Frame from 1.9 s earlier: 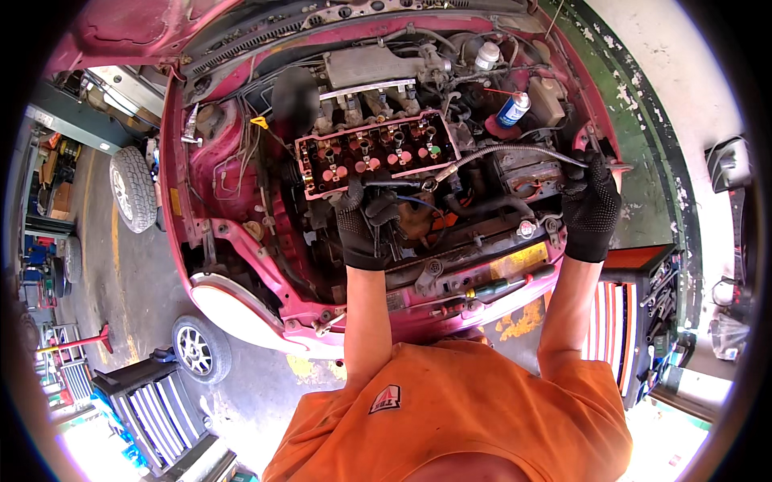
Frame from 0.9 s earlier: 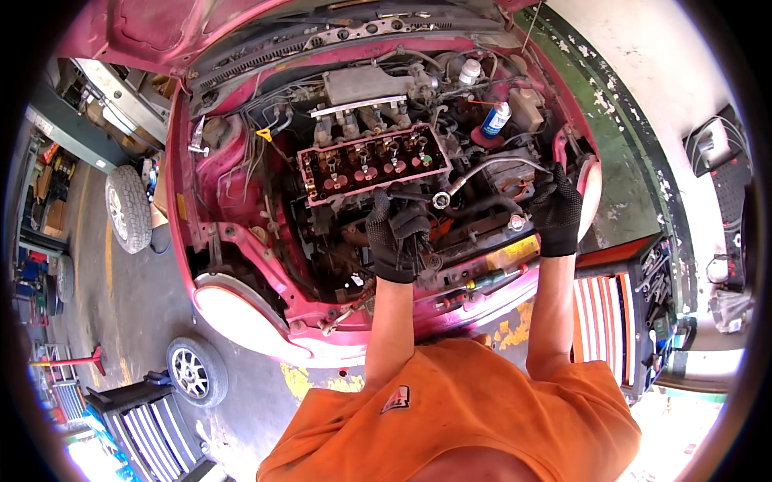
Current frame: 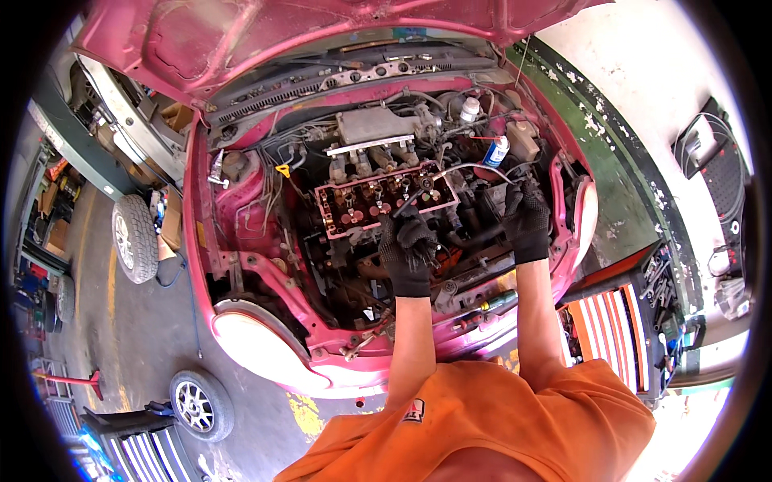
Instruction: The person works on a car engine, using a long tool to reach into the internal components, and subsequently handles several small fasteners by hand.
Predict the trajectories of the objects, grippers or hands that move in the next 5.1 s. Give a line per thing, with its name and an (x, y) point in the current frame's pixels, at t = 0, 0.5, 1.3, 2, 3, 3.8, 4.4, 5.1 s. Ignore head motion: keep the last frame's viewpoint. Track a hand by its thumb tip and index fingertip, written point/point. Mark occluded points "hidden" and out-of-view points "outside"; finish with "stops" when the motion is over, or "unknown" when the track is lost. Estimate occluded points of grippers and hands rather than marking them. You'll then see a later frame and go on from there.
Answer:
flexible magnetic pickup tool with red handle: (485, 167) (461, 174) (414, 150) (417, 160) (403, 194) (503, 156) (484, 168) (492, 154)
bunch of long dark bolts: (419, 243) (401, 245) (400, 268) (413, 266) (430, 279) (394, 221) (397, 207) (402, 188)
left hand: (380, 213)/(397, 209) (355, 218)/(379, 205) (369, 236)/(374, 232) (384, 233)/(386, 234) (410, 252)/(420, 243) (388, 207)/(387, 202) (406, 198)/(402, 196) (410, 178)/(409, 166)
right hand: (527, 185)/(521, 174) (507, 184)/(500, 175) (438, 229)/(432, 212) (450, 228)/(451, 214) (440, 239)/(444, 232) (463, 158)/(462, 155) (440, 170)/(439, 166) (455, 153)/(455, 148)

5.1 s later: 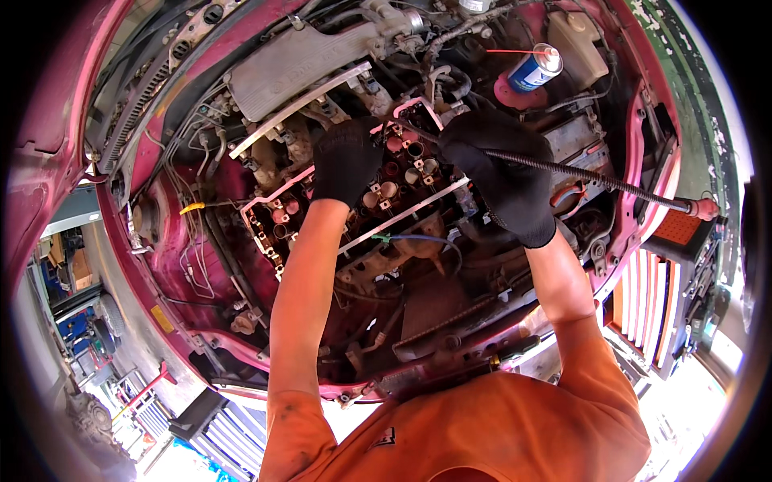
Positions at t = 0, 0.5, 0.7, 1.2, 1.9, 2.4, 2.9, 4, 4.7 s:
flexible magnetic pickup tool with red handle: (549, 166) (564, 170) (559, 177) (527, 179) (535, 238) (536, 240) (537, 238) (394, 153) (410, 149)
bunch of long dark bolts: (363, 185) (367, 148) (351, 147) (331, 157) (353, 210) (361, 209) (373, 210) (370, 208) (361, 260)
left hand: (379, 147)/(374, 121) (376, 161)/(381, 135) (363, 160)/(364, 138) (352, 170)/(352, 146) (372, 218)/(377, 195) (381, 221)/(386, 198) (388, 207)/(395, 191) (394, 193)/(402, 183) (365, 227)/(373, 214)
right hand: (454, 151)/(452, 141) (474, 150)/(473, 141) (470, 155)/(470, 149) (426, 163)/(426, 158) (473, 232)/(471, 223) (475, 236)/(472, 229) (478, 237)/(476, 229) (410, 210)/(412, 186) (429, 221)/(429, 192)

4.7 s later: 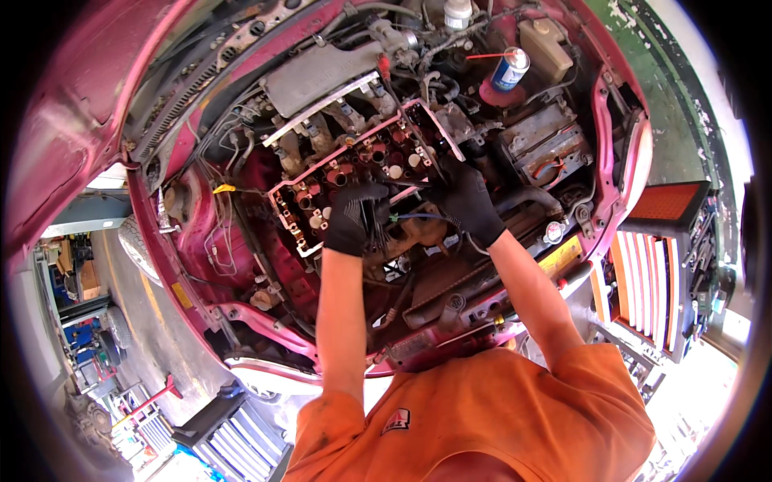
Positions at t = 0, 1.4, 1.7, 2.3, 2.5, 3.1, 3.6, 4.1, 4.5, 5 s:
flexible magnetic pickup tool with red handle: (410, 130) (400, 365) (395, 342) (399, 341) (581, 255) (522, 109) (512, 104) (507, 106) (496, 116) (499, 110)
bunch of long dark bolts: (374, 219) (423, 382) (420, 387) (420, 327) (420, 306) (392, 197) (376, 160) (383, 145) (380, 126) (398, 116)
left hand: (376, 190)/(383, 182) (413, 361)/(410, 353) (414, 365)/(413, 358) (407, 296)/(418, 280) (393, 269)/(400, 241) (385, 165)/(389, 149) (384, 139)/(386, 126) (400, 139)/(402, 128) (396, 126)/(393, 114) (396, 126)/(406, 108)
right hand: (428, 187)/(427, 164) (440, 384)/(439, 374) (439, 380)/(438, 370) (452, 356)/(451, 346) (528, 306)/(519, 291) (480, 103)/(472, 91) (465, 97)/(458, 84) (461, 98)/(453, 83) (445, 103)/(439, 91) (443, 96)/(438, 87)

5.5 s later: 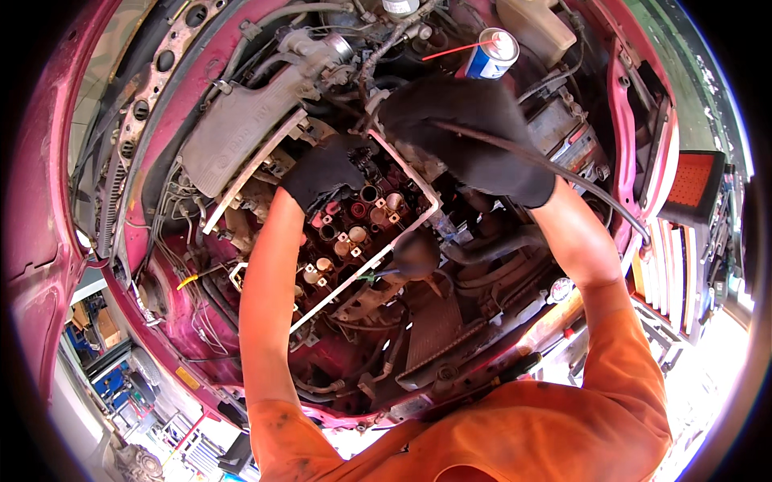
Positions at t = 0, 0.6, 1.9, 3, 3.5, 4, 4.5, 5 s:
flexible magnetic pickup tool with red handle: (507, 145) (492, 180) (497, 235) (488, 285) (487, 288) (482, 286) (597, 234) (407, 174)
bunch of long dark bolts: (352, 175) (339, 166) (303, 211) (344, 253) (359, 248) (338, 244) (346, 238) (345, 240)
left hand: (358, 182)/(370, 149) (355, 172)/(365, 134) (327, 227)/(342, 182) (362, 266)/(374, 227) (366, 259)/(378, 222) (368, 245)/(383, 217) (372, 230)/(387, 199) (371, 218)/(381, 211)
right hand: (411, 134)/(401, 122) (412, 179)/(400, 170) (445, 239)/(433, 231) (457, 283)/(443, 281) (456, 288)/(444, 287) (451, 285)/(438, 283) (564, 196)/(507, 210) (408, 234)/(409, 222)

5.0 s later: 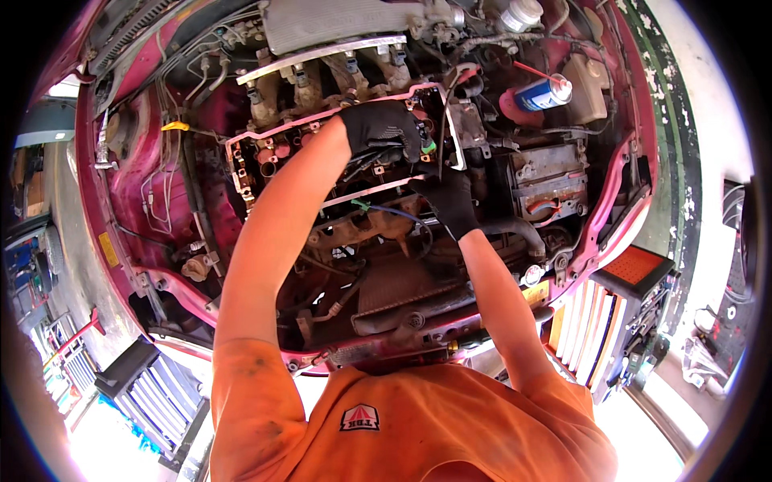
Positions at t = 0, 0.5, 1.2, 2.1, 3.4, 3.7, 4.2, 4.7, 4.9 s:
flexible magnetic pickup tool with red handle: (443, 135) (444, 135) (489, 157) (478, 164) (602, 191) (569, 170) (568, 172) (566, 179) (567, 179)
bunch of long dark bolts: (380, 154) (379, 161) (386, 212) (414, 186) (388, 190) (395, 197) (402, 188) stops
left hand: (417, 145)/(425, 146) (415, 143)/(415, 151) (402, 176)/(432, 156) (414, 156)/(414, 143) (385, 170)/(388, 151) (396, 177)/(398, 157) (412, 189)/(418, 166) (411, 195)/(417, 170) (412, 195)/(422, 170)
right hand: (418, 184)/(421, 175) (412, 180)/(418, 171) (456, 170)/(461, 158) (462, 149)/(457, 146) (567, 173)/(553, 162) (507, 161)/(499, 158) (499, 163)/(493, 161) (505, 163)/(499, 161) (509, 161)/(502, 158)

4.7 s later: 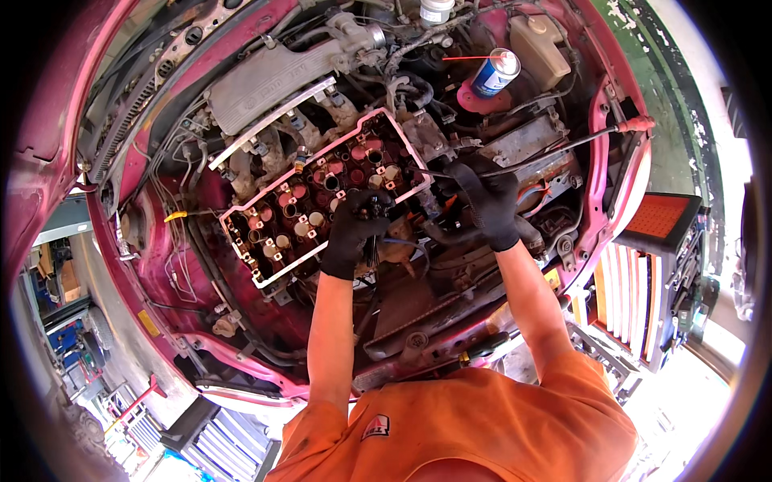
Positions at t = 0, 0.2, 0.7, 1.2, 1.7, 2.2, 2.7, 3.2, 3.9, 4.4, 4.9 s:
flexible magnetic pickup tool with red handle: (531, 160) (530, 161) (530, 161) (540, 170) (556, 174) (523, 159) (521, 157) (516, 155) (538, 183) (560, 397) (561, 418)
bunch of long dark bolts: (373, 224) (372, 224) (374, 221) (392, 203) (388, 196) (348, 231) (349, 232) (351, 231) (342, 234) (390, 384) (437, 437)
left hand: (385, 224)/(385, 199) (386, 224)/(389, 197) (387, 224)/(390, 199) (402, 210)/(409, 186) (394, 198)/(400, 165) (364, 228)/(360, 191) (366, 233)/(365, 196) (366, 232)/(364, 196) (357, 240)/(358, 199) (391, 388)/(411, 339) (433, 437)/(444, 419)
right hand: (459, 167)/(453, 166) (461, 164)/(455, 163) (458, 170)/(452, 169) (484, 168)/(472, 165) (502, 160)/(490, 160) (449, 166)/(446, 166) (448, 163)/(444, 166) (449, 162)/(444, 165) (506, 172)/(490, 170) (598, 390)/(568, 383) (598, 417)/(578, 413)

